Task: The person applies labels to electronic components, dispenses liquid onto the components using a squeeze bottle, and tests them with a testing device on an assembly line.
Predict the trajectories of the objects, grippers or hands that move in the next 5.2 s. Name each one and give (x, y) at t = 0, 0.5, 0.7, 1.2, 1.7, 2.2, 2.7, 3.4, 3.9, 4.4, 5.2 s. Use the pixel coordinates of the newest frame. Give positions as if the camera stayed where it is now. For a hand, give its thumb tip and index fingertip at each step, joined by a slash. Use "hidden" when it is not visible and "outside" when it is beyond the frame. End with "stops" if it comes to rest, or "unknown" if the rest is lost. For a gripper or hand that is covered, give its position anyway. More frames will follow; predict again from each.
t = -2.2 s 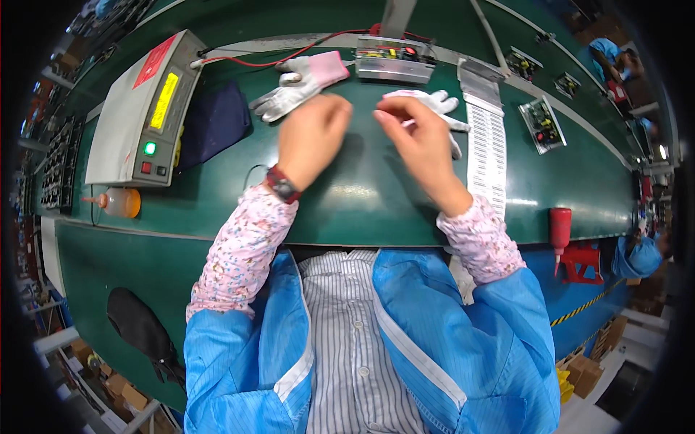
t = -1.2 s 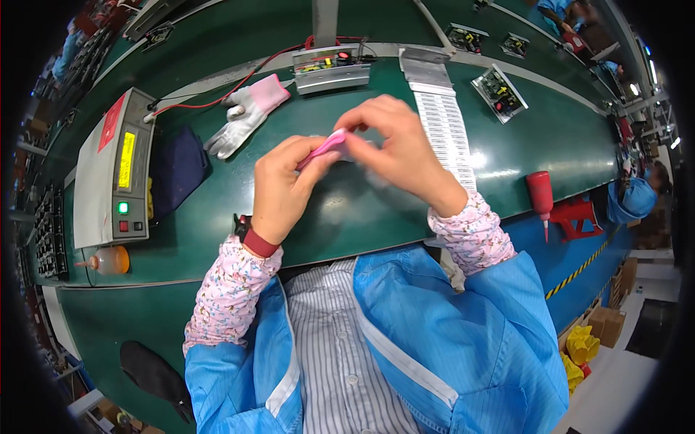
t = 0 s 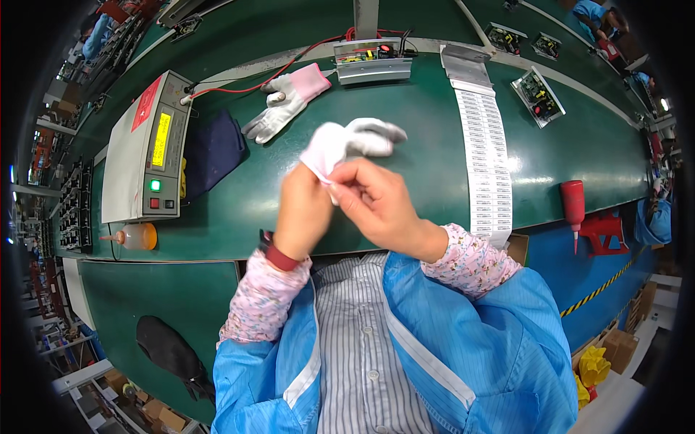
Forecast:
circuit board on metal bracket: (538, 95) (538, 95) (538, 95) (538, 95) (538, 95) (538, 95) (538, 95) (538, 95) (538, 95) (532, 97) (535, 118)
circuit board on metal bracket: (505, 39) (505, 39) (505, 39) (505, 39) (505, 39) (505, 39) (505, 39) (505, 39) (505, 39) (505, 39) (531, 44)
left hand: (332, 179)/(329, 142) (348, 146)/(359, 120) (328, 122)/(327, 102) (294, 127)/(282, 114) (279, 131)/(275, 117) (324, 141)/(320, 123) (395, 181)/(402, 164) (327, 123)/(313, 105) (442, 191)/(447, 167) (462, 164)/(465, 157) (461, 174)/(464, 165)
right hand: (335, 192)/(331, 185) (291, 236)/(286, 231) (289, 248)/(285, 244) (292, 174)/(289, 168) (305, 113)/(294, 108) (320, 124)/(303, 119) (323, 103)/(307, 131) (397, 65)/(344, 78) (434, 52)/(394, 43) (527, 75)/(532, 65) (536, 47)/(534, 36)

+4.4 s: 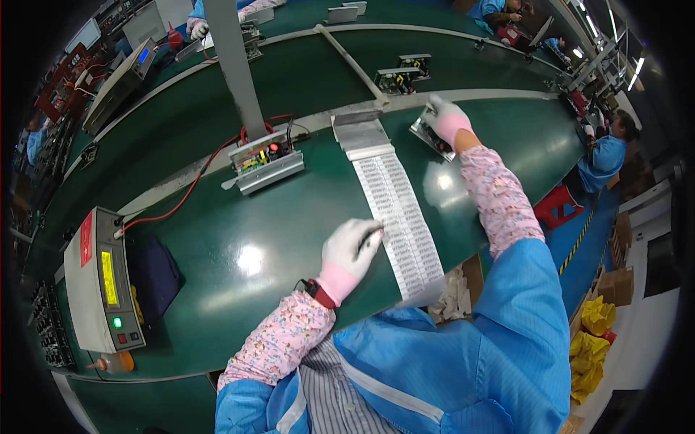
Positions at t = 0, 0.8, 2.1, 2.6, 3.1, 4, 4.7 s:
circuit board on metal bracket: (415, 66) (415, 66) (332, 141) (291, 250) (308, 235) (326, 257) (326, 257)
circuit board on metal bracket: (435, 135) (439, 156) stops
circuit board on metal bracket: (396, 81) (424, 75) hidden (461, 134) stops
strip of barcode labels: (400, 226) (400, 226) (400, 226) (400, 226) (400, 226) (411, 238) (415, 235)
left hand: (376, 237)/(377, 228) (378, 246)/(379, 235) (380, 248)/(381, 238) (374, 268)/(376, 255) (306, 221)/(297, 192) (339, 259)/(324, 226) (423, 272)/(423, 280)
right hand: (427, 111)/(430, 98) (431, 76)/(427, 64) (352, 127)/(334, 98) (329, 217)/(321, 182) (462, 255)/(465, 240) (450, 272)/(451, 248) (433, 282)/(432, 270)

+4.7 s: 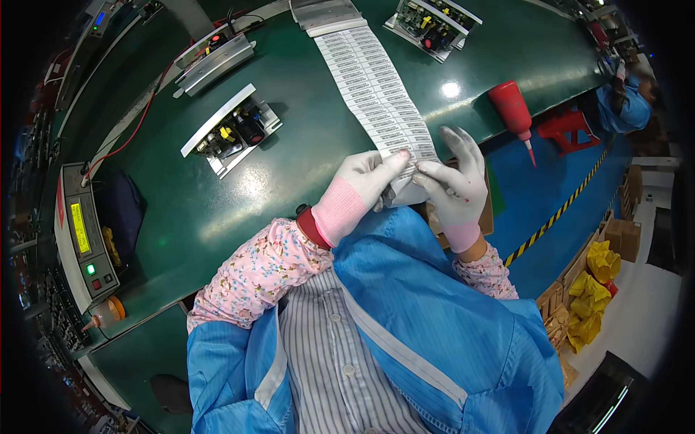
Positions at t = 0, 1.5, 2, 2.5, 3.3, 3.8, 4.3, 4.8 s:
circuit board on metal bracket: (232, 131) (204, 146) (205, 146) (208, 142) (241, 115) (216, 116) (223, 113) (230, 115)
red squeeze bottle: (510, 110) (510, 110) (510, 110) (510, 110) (510, 110) (518, 73) (315, 116) (321, 114)
strip of barcode labels: (380, 103) (262, 83) stops
small barcode label: (417, 166) (228, 119) (229, 117) (230, 115) hidden hidden (244, 79) (255, 78)
left hand: (403, 159)/(405, 172) (208, 134)/(212, 126) (214, 132)/(216, 126) (202, 135)/(192, 120) (266, 151)/(267, 130) (246, 146)/(248, 126) (261, 147)/(257, 122) (264, 145)/(267, 124)
right hand: (420, 175)/(417, 159) (230, 109)/(245, 108) (239, 123)/(227, 101) (252, 120)/(238, 90) (401, 80)/(413, 33) (494, 91)/(512, 73) (276, 166)/(306, 59) (286, 159)/(312, 76)

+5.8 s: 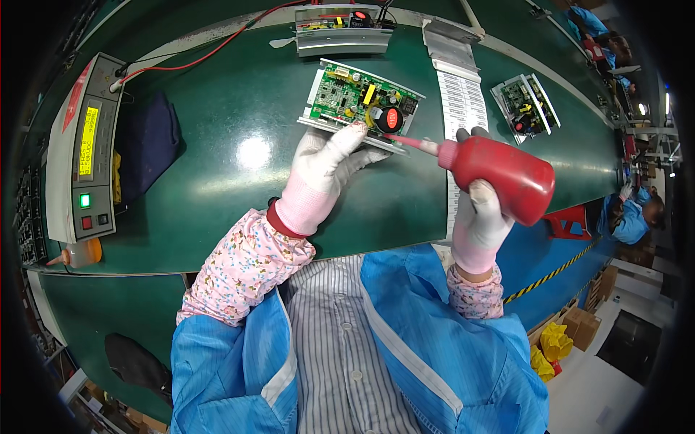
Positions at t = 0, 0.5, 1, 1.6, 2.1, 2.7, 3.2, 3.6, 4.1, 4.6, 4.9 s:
circuit board on metal bracket: (361, 105) (364, 107) (351, 119) (369, 142) (361, 132) (364, 147) (351, 158) (360, 173) (364, 169) (366, 150) (369, 153)
red squeeze bottle: (500, 177) (491, 179) (515, 163) (537, 179) (534, 200) (559, 155) (524, 138) (530, 139) (537, 134) (541, 191) (549, 198)
left hand: (354, 129)/(365, 109) (356, 129)/(365, 110) (338, 151)/(361, 91) (381, 196)/(366, 90) (357, 183)/(368, 123) (333, 145)/(379, 136) (316, 108)/(378, 128) (345, 129)/(378, 151) (347, 131)/(381, 146) (351, 130)/(351, 122) (333, 100)/(316, 78)
right hand: (474, 188)/(511, 150) (455, 189)/(506, 152) (545, 182)/(503, 128) (503, 188)/(543, 149) (479, 200)/(546, 165) (541, 155)/(543, 129) (504, 153)/(511, 113) (503, 158)/(517, 116) (531, 135)/(531, 119) (534, 198)/(546, 190) (502, 123)/(509, 105)

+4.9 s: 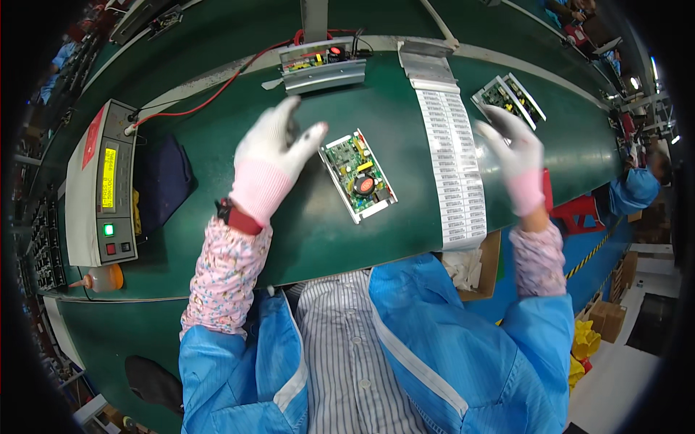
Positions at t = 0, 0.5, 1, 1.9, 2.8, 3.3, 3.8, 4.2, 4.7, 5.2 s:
circuit board on metal bracket: (358, 176) (358, 176) (358, 176) (338, 140) (333, 135) (325, 67) (317, 59) stops
circuit board on metal bracket: (503, 102) (503, 102) (503, 102) (503, 102) (503, 102) (503, 107) (417, 117) (317, 169) (329, 160) (329, 160)
circuit board on metal bracket: (320, 58) (316, 61) (229, 35) (179, 69) stops
black test lead: (359, 49) (358, 38) (378, 85) (391, 104) (372, 113) (356, 46) stops
left hand: (319, 131)/(303, 113) (342, 70)/(334, 51) (243, 48)/(232, 24) (345, 168)/(342, 154) (349, 161)/(345, 153) (327, 83)/(324, 73) (241, 140)/(223, 109) (111, 234)/(93, 230) (164, 207)/(137, 196) (424, 239)/(428, 216)
right hand: (483, 127)/(488, 108) (355, 50)/(365, 51) (375, 96)/(375, 94) (383, 112)/(382, 114) (372, 126)/(384, 128) (502, 102)/(516, 87) (437, 125)/(438, 91) (345, 168)/(325, 133) (474, 189)/(482, 168) (484, 237)/(490, 217)

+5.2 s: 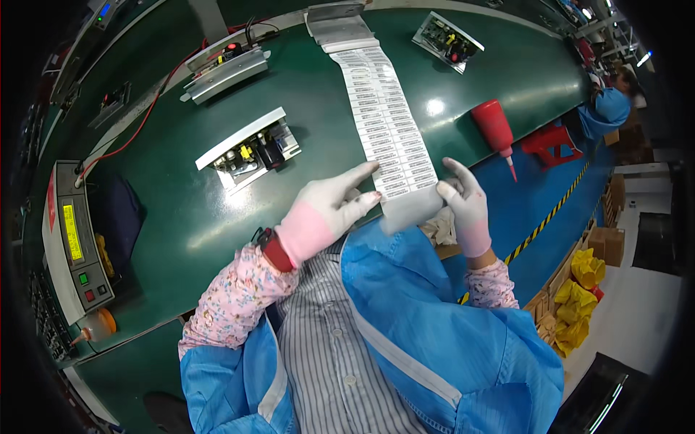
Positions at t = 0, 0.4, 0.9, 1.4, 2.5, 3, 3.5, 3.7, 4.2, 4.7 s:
strip of barcode labels: (388, 125) (386, 118) (387, 118) (386, 119) (386, 118) (388, 121) (358, 92) stops
small barcode label: hidden hidden hidden hidden (433, 173) (434, 180) (324, 124) (248, 134) (246, 137) (256, 131)
left hand: (369, 203)/(370, 178) (403, 186)/(409, 171) (399, 188)/(406, 176) (401, 187)/(406, 174) (385, 176)/(387, 152) (388, 175)/(385, 147) (210, 143)/(204, 127) (215, 147)/(221, 136) (220, 146)/(227, 138) (235, 147)/(231, 140)
right hand: (442, 186)/(445, 163) (447, 181)/(446, 158) (442, 183)/(442, 161) (445, 181)/(444, 163) (439, 181)/(445, 159) (453, 179)/(453, 169) (343, 117)/(342, 115) (258, 125)/(267, 122) (249, 120)/(260, 123) (264, 117)/(270, 97)

